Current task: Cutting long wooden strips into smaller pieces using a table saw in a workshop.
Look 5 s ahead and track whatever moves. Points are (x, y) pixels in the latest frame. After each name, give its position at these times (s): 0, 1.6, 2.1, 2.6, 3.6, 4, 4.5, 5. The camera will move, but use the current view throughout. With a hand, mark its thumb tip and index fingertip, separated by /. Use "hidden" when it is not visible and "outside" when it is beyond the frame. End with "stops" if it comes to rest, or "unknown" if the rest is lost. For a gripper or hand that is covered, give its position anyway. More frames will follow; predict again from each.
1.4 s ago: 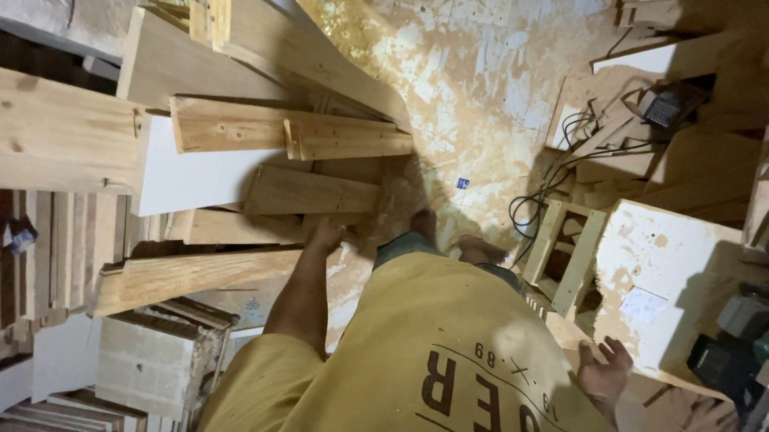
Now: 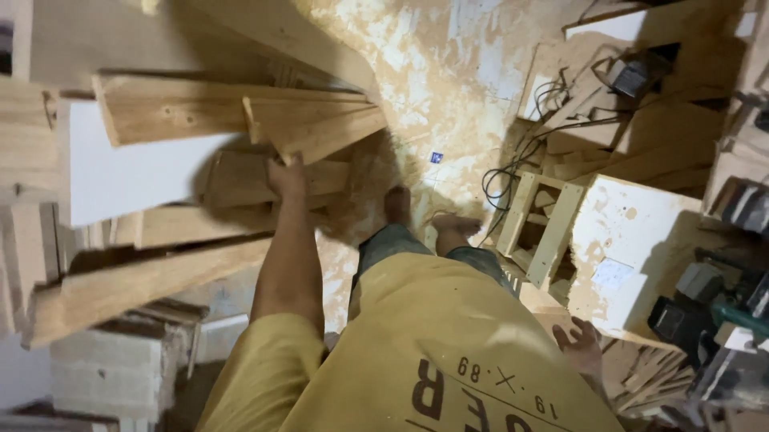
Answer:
long pine plank: (312, 126) hidden hidden (743, 325) (672, 402) (666, 396) (621, 368) (586, 331)
right hand: (556, 325)/(573, 320) (602, 274)/(599, 267) (614, 282)/(612, 269) (662, 325)/(670, 313) outside outside outside/(680, 401) (656, 415)/(640, 375)

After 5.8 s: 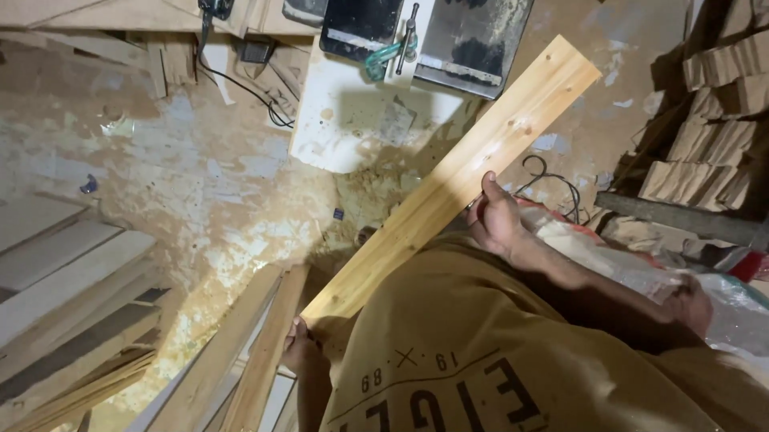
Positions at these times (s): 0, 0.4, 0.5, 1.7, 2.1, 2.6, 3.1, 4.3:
long pine plank: (451, 186) (436, 194) (434, 199) (411, 184) (417, 176) (416, 168) (417, 163) (426, 132)
left hand: (297, 319)/(300, 321) (274, 314)/(284, 328) (272, 314)/(280, 326) (340, 348)/(339, 342) (343, 336)/(349, 342) (343, 340)/(358, 335) (349, 333)/(358, 356) (360, 307)/(372, 328)
right hand: (494, 172)/(477, 214) (479, 184)/(456, 210) (476, 187)/(452, 206) (439, 137)/(455, 137) (449, 125)/(469, 76) (457, 119)/(472, 66) (460, 117)/(473, 60) (454, 96)/(485, 27)

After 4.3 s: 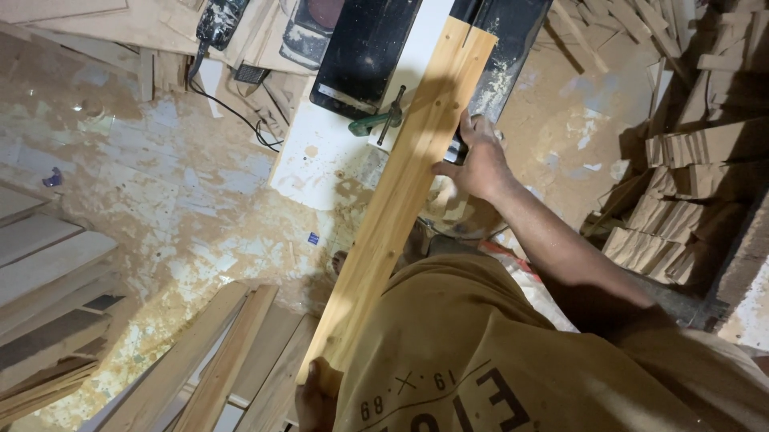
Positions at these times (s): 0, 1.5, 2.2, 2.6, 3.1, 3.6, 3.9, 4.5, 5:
long pine plank: (399, 198) (415, 160) (422, 143) (428, 134) (433, 121) (436, 115) (437, 108) (440, 98) (446, 86)
left hand: (314, 360)/(324, 384) (334, 318)/(346, 319) (342, 300)/(349, 308) (351, 296)/(365, 298) (358, 279)/(374, 290) (366, 269)/(380, 278) (376, 267)/(377, 275) (402, 260)/(381, 253) (397, 246)/(400, 255)
right hand: (429, 169)/(463, 110) (455, 118)/(471, 95) (452, 125)/(471, 111) (451, 130)/(475, 93) (456, 135)/(475, 95) (455, 146)/(473, 92) (457, 134)/(471, 93) (453, 141)/(471, 94) (452, 144)/(470, 96)

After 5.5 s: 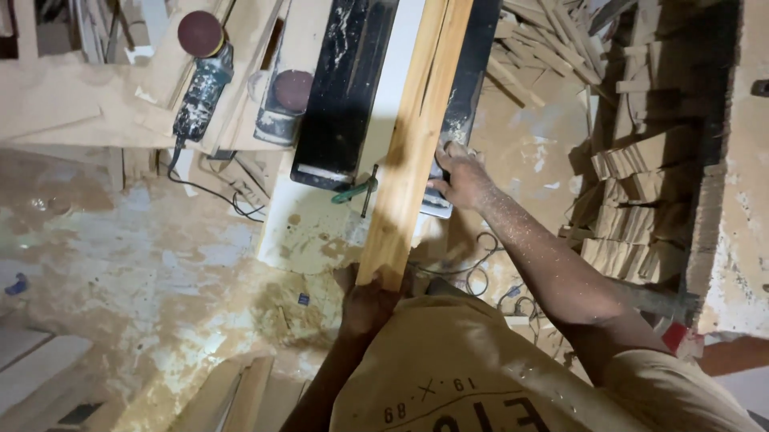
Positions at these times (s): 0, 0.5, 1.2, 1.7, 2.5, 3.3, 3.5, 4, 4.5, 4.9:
long pine plank: (417, 130) (420, 117) (419, 113) (420, 106) (421, 94) (422, 88) (423, 85) (424, 77) (426, 72) (427, 69)
left hand: (381, 274)/(385, 263) (388, 272)/(383, 252) (381, 230)/(393, 240) (380, 270)/(383, 256) (279, 254)/(280, 254) (339, 164)/(342, 151) (355, 155)/(362, 145) (382, 152)/(390, 140) (389, 145)/(392, 131) (387, 133)/(391, 126)
right hand: (427, 187)/(434, 150) (416, 230)/(423, 187) (405, 257)/(414, 202) (410, 241)/(421, 212) (411, 213)/(415, 207) (412, 192)/(418, 191) (413, 183)/(420, 184) (418, 168)/(424, 166) (421, 155)/(427, 152) (426, 146)/(430, 137)

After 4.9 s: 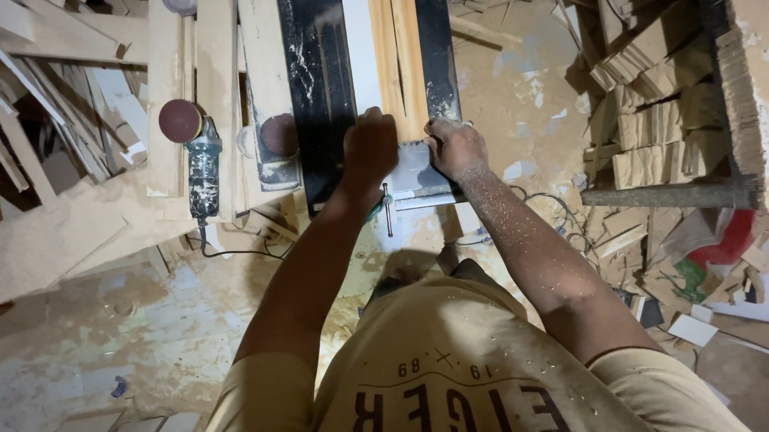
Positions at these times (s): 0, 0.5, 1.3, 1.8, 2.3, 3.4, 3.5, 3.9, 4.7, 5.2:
long pine plank: (399, 67) (399, 62) (411, 51) (418, 37) (438, 31) (570, 61) (573, 63) (573, 85) (485, 197) (422, 280)
narrow pine strip: hidden hidden (387, 44) (383, 21) outside (335, 159) (337, 150) (326, 137) (339, 176) (339, 176)
left hand: (385, 144)/(386, 135) (385, 124)/(387, 123) (386, 98)/(386, 99) (379, 61)/(378, 62) (362, 3)/outside (353, 336)/(346, 311) (351, 317)/(347, 299) (340, 289)/(341, 271) (393, 356)/(379, 332) (370, 409)/(370, 421)
right hand: (426, 139)/(427, 128) (424, 125)/(426, 114) (425, 114)/(427, 100) (446, 106)/(438, 103) (462, 115)/(470, 103) (581, 205)/(575, 183) (582, 207)/(576, 184) (561, 246)/(555, 215) (453, 301)/(451, 283) (433, 266)/(432, 240)

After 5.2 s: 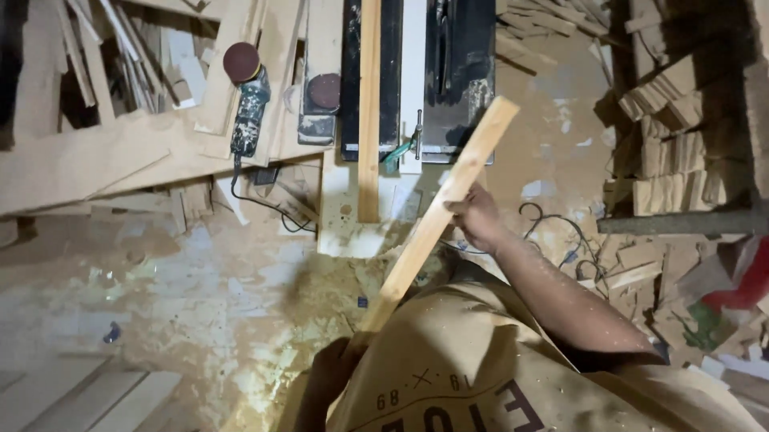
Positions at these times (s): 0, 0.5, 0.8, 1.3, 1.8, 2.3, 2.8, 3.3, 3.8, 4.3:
long pine plank: (435, 222) (434, 217) (432, 210) (434, 201) (433, 193) (431, 179) (433, 165) (436, 149) (433, 139) (433, 127)
left hand: (363, 340)/(359, 358) (417, 360)/(420, 367) (430, 351)/(435, 355) (428, 340)/(431, 352) (428, 334)/(429, 338) (436, 332)/(424, 337) (438, 315)/(431, 317) (431, 282)/(433, 308) (433, 287)/(429, 284) (431, 290)/(434, 265)
right hand: (448, 206)/(450, 186) (441, 203)/(452, 164) (445, 203)/(437, 158) (452, 193)/(440, 144) (456, 181)/(446, 148) (447, 179)/(446, 136) (445, 166)/(444, 126) (445, 162)/(445, 125) (445, 155)/(443, 129) (445, 155)/(442, 129)

